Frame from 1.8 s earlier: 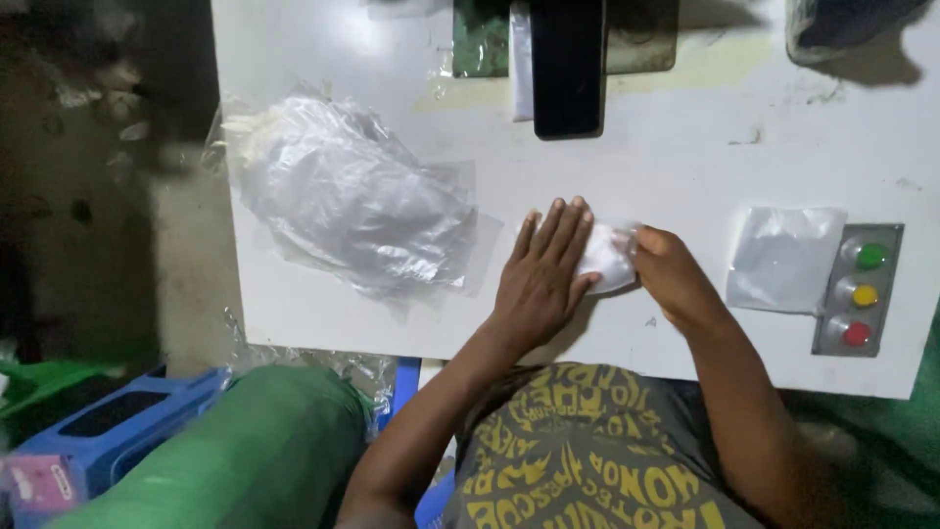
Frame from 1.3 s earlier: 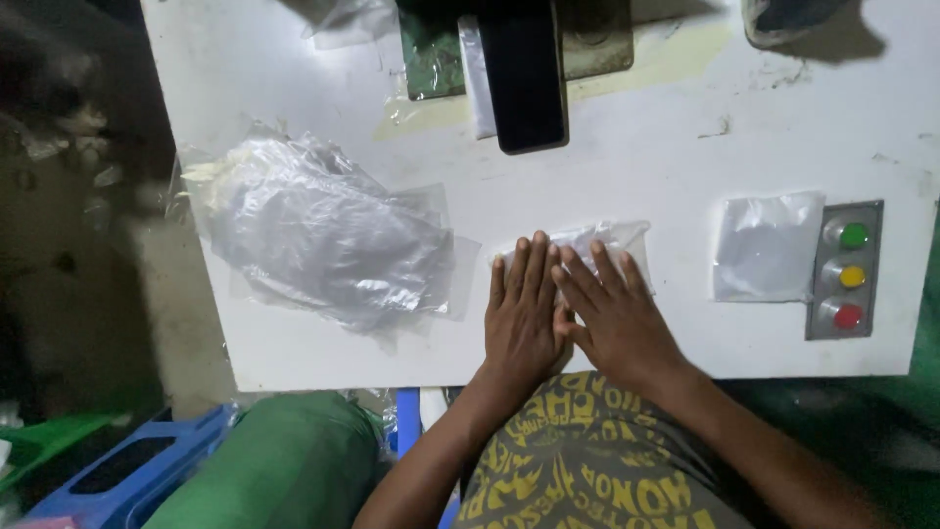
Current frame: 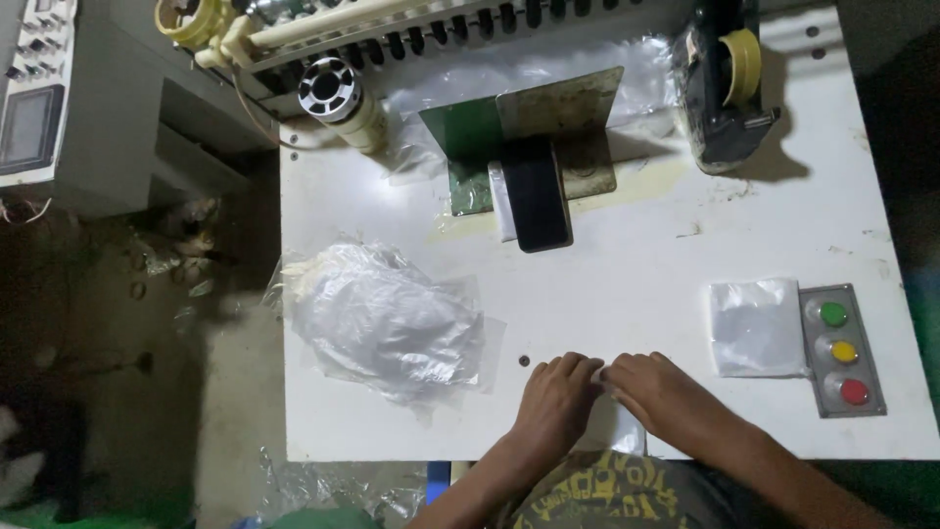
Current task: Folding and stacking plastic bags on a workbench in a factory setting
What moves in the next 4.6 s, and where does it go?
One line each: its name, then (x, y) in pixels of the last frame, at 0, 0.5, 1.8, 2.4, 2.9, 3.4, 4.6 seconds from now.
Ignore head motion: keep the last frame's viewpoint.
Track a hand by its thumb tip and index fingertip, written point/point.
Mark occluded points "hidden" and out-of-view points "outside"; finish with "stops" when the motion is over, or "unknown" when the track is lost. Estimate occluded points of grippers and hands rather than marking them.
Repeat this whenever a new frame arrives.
folded plastic bag packet: (611, 419) (613, 424) (610, 321) (750, 340) (777, 361) hidden hidden
folded plastic bag packet: (756, 328) (756, 328) (756, 328) (756, 328) (784, 376) hidden hidden
left hand: (596, 387)/(600, 365) (590, 387)/(598, 382) (604, 353)/(627, 339) (733, 324)/(746, 320) (765, 367)/(787, 345) (414, 189)/(407, 183) (403, 203)/(384, 202)
right hand: (612, 399)/(605, 395) (616, 386)/(613, 400) (710, 209)/(701, 206) (751, 349)/(789, 342) (775, 379)/(809, 364) unknown

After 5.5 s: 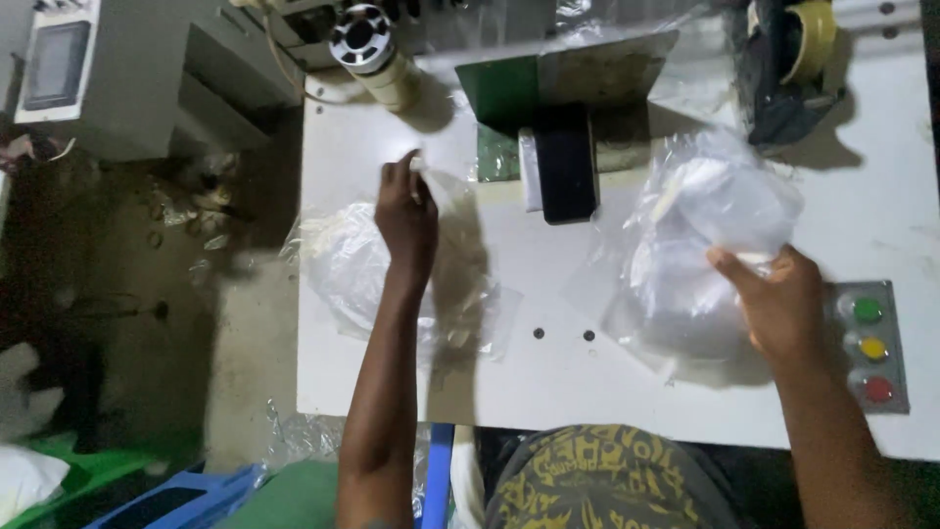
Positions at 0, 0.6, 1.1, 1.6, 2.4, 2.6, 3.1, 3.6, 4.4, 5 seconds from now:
bundle of clear plastic bags: (739, 209) (652, 256) (612, 430) (573, 434) (602, 325) (635, 334) (594, 349) (622, 335) (601, 319) (603, 323)
single clear plastic sleeve: hidden hidden hidden hidden hidden hidden (501, 339) (555, 308) (601, 319) (603, 323)
left hand: (414, 187)/(424, 160) (651, 313)/(625, 275) (566, 441)/(582, 450) (536, 447)/(541, 405) (570, 335)/(559, 297) (472, 307)/(462, 281) (483, 328)/(490, 329) (559, 334)/(550, 306) (639, 382)/(641, 341) (603, 338)/(588, 288)
right hand: (712, 253)/(733, 247) (651, 308)/(668, 302) (671, 463)/(667, 425) (602, 425)/(569, 433) (606, 356)/(603, 304) (665, 376)/(625, 325) (588, 374)/(577, 328) (623, 357)/(601, 325) (646, 342)/(631, 326) (622, 336)/(619, 295)

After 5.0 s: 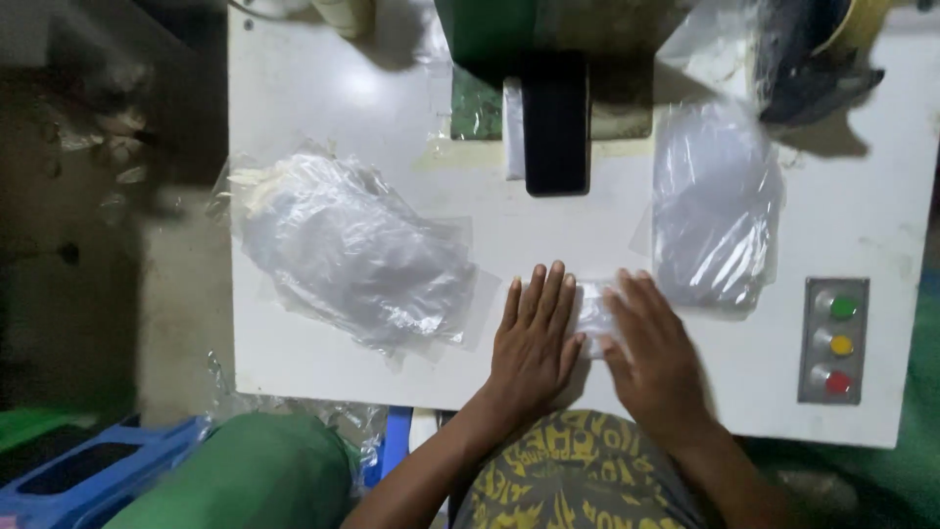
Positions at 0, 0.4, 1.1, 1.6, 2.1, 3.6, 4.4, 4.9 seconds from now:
bundle of clear plastic bags: (585, 316) (585, 318) (592, 376) (596, 380) (594, 298) (656, 334) stops
bundle of clear plastic bags: (714, 206) (714, 206) (714, 206) (714, 206) (714, 206) (702, 207) (663, 386) (577, 396)
single clear plastic sleeve: (585, 316) (585, 318) (592, 376) (596, 380) (594, 298) (656, 334) stops
left hand: (584, 333)/(572, 277) (574, 328)/(569, 276) (587, 353)/(576, 346) (584, 341)/(581, 344) (556, 321)/(595, 305) (667, 221)/(625, 193) (607, 367)/(606, 346) (540, 433)/(547, 457)
right hand: (607, 336)/(608, 291) (591, 324)/(604, 268) (599, 352)/(583, 349) (607, 345)/(604, 343) (897, 21)/(871, 50) (731, 207)/(786, 189) (712, 425)/(685, 369) (641, 406)/(633, 347)

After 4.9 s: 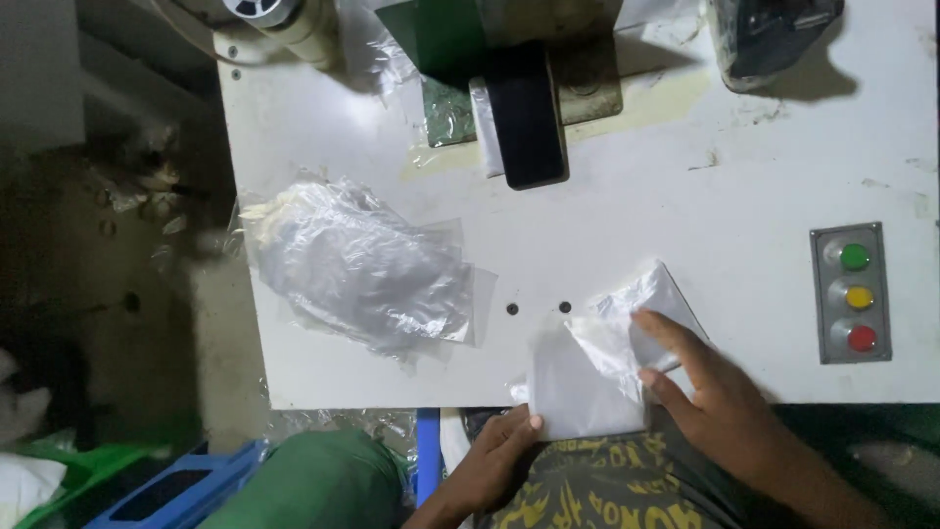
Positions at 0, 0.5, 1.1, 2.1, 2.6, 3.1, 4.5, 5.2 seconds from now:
bundle of clear plastic bags: (585, 379) (566, 390) (584, 313) (593, 294) (603, 278) (594, 264) (596, 312) (600, 351)
single clear plastic sleeve: hidden hidden hidden (503, 330) (511, 273) (585, 270) (596, 310) (602, 356)
left hand: (541, 416)/(553, 440) (545, 383)/(542, 376) (532, 326)/(524, 285) (499, 342)/(514, 339) (568, 312)/(565, 279) (615, 335)/(641, 307) (585, 300)/(577, 264) (581, 318)/(589, 300)
right hand: (638, 380)/(628, 323) (601, 374)/(572, 379) (567, 351)/(568, 278) (582, 320)/(568, 296) (594, 294)/(583, 252) (658, 299)/(638, 278) (606, 295)/(603, 260) (602, 327)/(603, 331)

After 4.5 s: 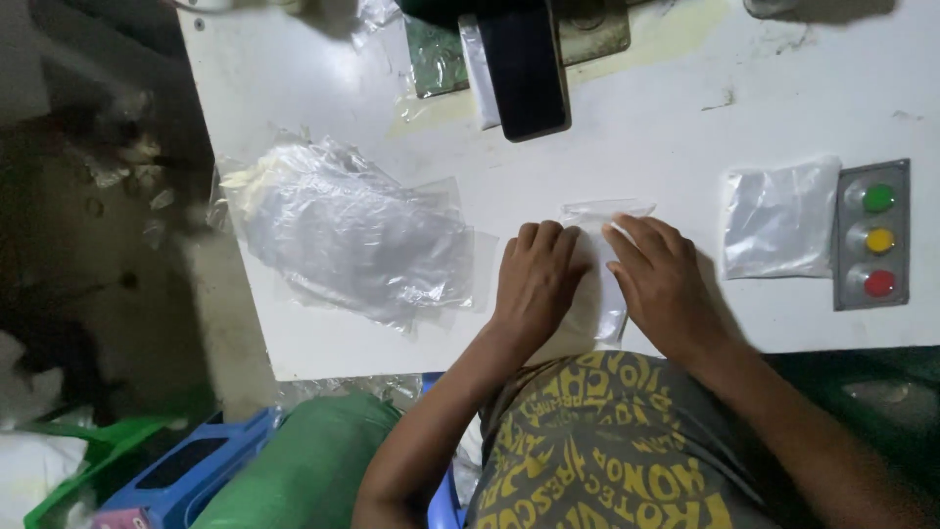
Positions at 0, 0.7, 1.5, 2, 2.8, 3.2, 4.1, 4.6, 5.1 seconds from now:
bundle of clear plastic bags: (781, 220) (781, 220) (781, 220) (781, 220) (779, 229) outside hidden hidden hidden
bundle of clear plastic bags: (599, 287) (606, 334) (589, 242) (632, 247) (802, 217) outside hidden hidden hidden
single clear plastic sleeve: (781, 220) (781, 220) (781, 220) (781, 220) (779, 229) outside hidden hidden hidden
single clear plastic sleeve: (599, 287) (606, 334) (589, 242) (632, 247) (802, 217) outside hidden hidden hidden
left hand: (588, 276)/(579, 239) (584, 296)/(592, 277) (582, 282)/(598, 259) (627, 288)/(640, 275) (774, 238)/(786, 179) outside outside outside (353, 96)/(364, 71)
right hand: (610, 271)/(607, 235) (606, 305)/(607, 309) outside (690, 183)/(688, 152) (760, 261)/(840, 225) outside outside outside outside

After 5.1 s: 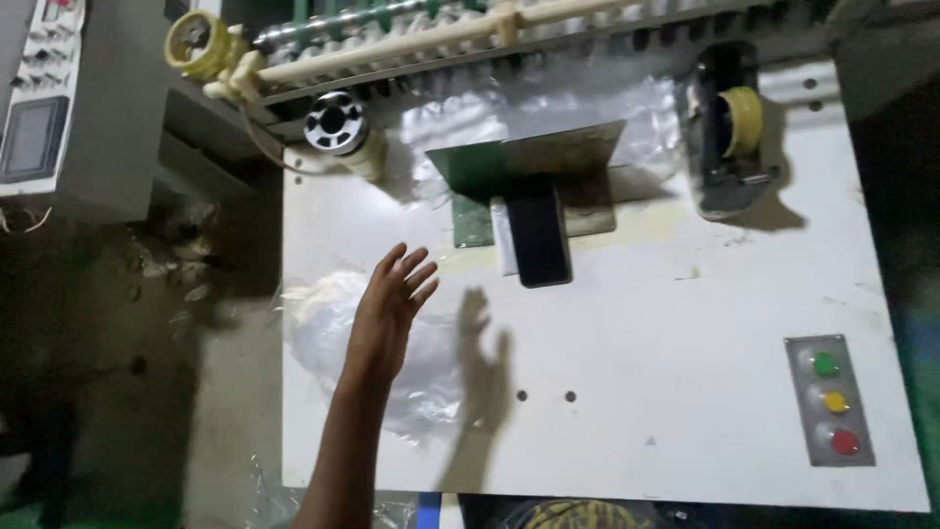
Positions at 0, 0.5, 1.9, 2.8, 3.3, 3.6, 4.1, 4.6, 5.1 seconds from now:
bundle of clear plastic bags: (448, 125) (448, 125) (561, 485) (556, 501) (564, 516) (558, 445) (586, 413) (578, 382) (597, 368)
single clear plastic sleeve: hidden hidden hidden hidden hidden hidden hidden (420, 410) (520, 416)
left hand: (400, 267)/(406, 247) (344, 203)/(370, 206) (547, 491)/(539, 466) outside (542, 524)/(548, 508) (516, 435)/(495, 398) (471, 416)/(471, 379) (398, 408)/(413, 400) (486, 437)/(512, 409)
right hand: (938, 387)/(925, 325) (644, 138)/(626, 167) (545, 495)/(571, 473) (634, 477)/(623, 415) (600, 471)/(573, 496) (593, 429)/(596, 416) (594, 423)/(590, 403) (585, 393)/(596, 371) (599, 387)/(610, 360)

